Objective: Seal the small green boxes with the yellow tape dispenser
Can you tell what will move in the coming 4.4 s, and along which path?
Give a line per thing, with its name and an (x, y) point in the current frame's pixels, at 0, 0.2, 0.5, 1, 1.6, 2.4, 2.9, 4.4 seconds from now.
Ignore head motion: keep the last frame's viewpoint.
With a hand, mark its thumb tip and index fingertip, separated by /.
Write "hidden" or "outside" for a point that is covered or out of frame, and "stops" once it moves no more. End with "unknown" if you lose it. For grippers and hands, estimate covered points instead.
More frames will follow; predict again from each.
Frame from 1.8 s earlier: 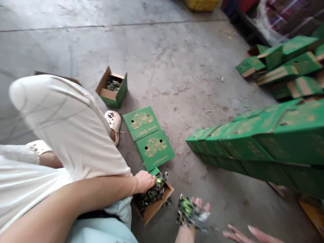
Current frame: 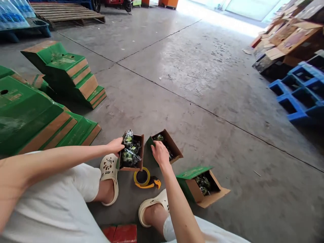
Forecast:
small green cardboard box: (132, 153) (135, 151) (139, 151) (144, 153) (144, 161) stops
small green cardboard box: (165, 148) (166, 146) (172, 156) (181, 167) stops
yellow tape dispenser: (145, 179) (145, 179) (145, 179) (143, 180) (149, 190) (192, 176) stops
left hand: (124, 150)/(126, 145) (127, 146)/(131, 142) (133, 143)/(139, 141) (142, 143)/(147, 139) (144, 148)/(150, 147) (141, 163)/(138, 153) (130, 159)/(138, 155) (133, 159)/(138, 152)
right hand: (152, 144)/(152, 141) (156, 148)/(158, 147) (165, 155)/(165, 157) (154, 169)/(155, 168) (152, 187)/(153, 183) (174, 161)/(167, 151) (154, 165)/(152, 164) (142, 163)/(145, 155)

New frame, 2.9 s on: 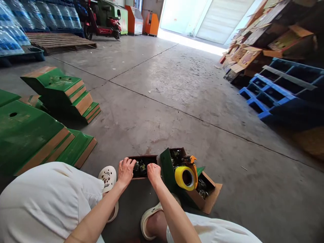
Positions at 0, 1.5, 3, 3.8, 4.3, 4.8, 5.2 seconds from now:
left hand: (128, 166)/(135, 161) (131, 166)/(134, 159) (138, 167)/(137, 159) (137, 166)/(140, 158) (127, 167)/(128, 152) (134, 161)/(135, 159) (135, 160)/(135, 162)
right hand: (151, 169)/(148, 168) (139, 169)/(141, 161) (150, 165)/(148, 164) (144, 167)/(145, 169) (153, 170)/(158, 159) (147, 177)/(148, 169) (146, 176)/(148, 172)

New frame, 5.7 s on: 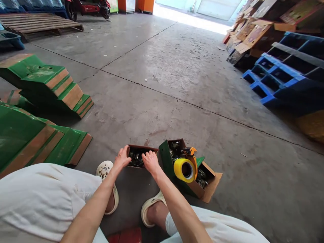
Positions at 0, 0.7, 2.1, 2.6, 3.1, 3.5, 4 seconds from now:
left hand: (128, 160)/(129, 148) (128, 156)/(130, 148) (144, 166)/(146, 163) (133, 151)/(136, 148) (134, 154)/(135, 153) (138, 156)/(138, 156) (136, 159)/(137, 158)
right hand: (144, 163)/(142, 159) (144, 164)/(141, 156) (149, 166)/(147, 165) (144, 166)/(144, 161) (146, 161)/(143, 162) (148, 158)/(148, 158) (152, 160)/(150, 160)

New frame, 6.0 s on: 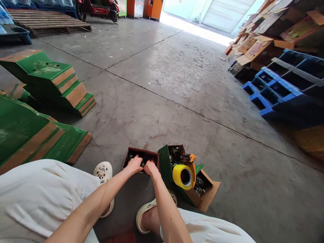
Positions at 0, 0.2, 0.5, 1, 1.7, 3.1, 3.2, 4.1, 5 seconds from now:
left hand: (141, 168)/(141, 164) (140, 168)/(141, 164) (142, 170)/(144, 163) (143, 172)/(145, 166) (140, 172)/(146, 167) (136, 157)/(130, 151) (137, 155)/(131, 150) (130, 164)/(137, 157) (138, 173)/(147, 155)
right hand: (143, 167)/(145, 159) (147, 166)/(146, 160) (148, 167)/(147, 166) (148, 169)/(145, 164) (147, 168)/(144, 166) (146, 174)/(148, 174) (146, 170)/(150, 169) (146, 165)/(149, 157) (149, 173)/(149, 155)

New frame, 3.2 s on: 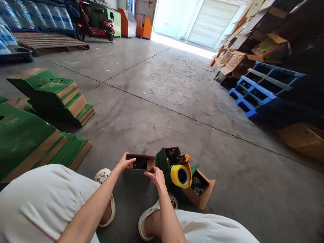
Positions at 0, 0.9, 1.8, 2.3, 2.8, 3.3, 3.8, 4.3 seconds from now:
left hand: (137, 158)/(131, 155) (131, 168)/(137, 162) (139, 177)/(146, 158) (140, 177)/(146, 158) (138, 177)/(145, 159) (142, 178)/(145, 159) (141, 178)/(145, 160) (140, 181)/(145, 162)
right hand: (146, 173)/(149, 172) (146, 168)/(148, 161) (148, 177)/(148, 159) (148, 180)/(146, 157) (151, 171)/(160, 162) (147, 172)/(151, 159) (148, 167)/(155, 160) (146, 175)/(156, 164)

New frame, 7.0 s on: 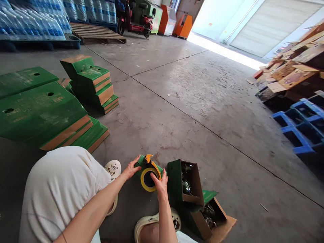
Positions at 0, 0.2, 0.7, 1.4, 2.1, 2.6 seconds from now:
yellow tape dispenser: (150, 176) (150, 176) (151, 174) (152, 172) (154, 170) (158, 168)
left hand: (140, 168)/(141, 155) (139, 167)/(141, 155) (140, 167)/(142, 155) (139, 168)/(141, 157) (138, 166)/(142, 159) (143, 161)/(144, 160)
right hand: (153, 174)/(162, 169) (152, 175)/(160, 168) (153, 173)/(156, 166) (156, 171)/(158, 165) (156, 167)/(159, 160) (160, 166)/(160, 158)

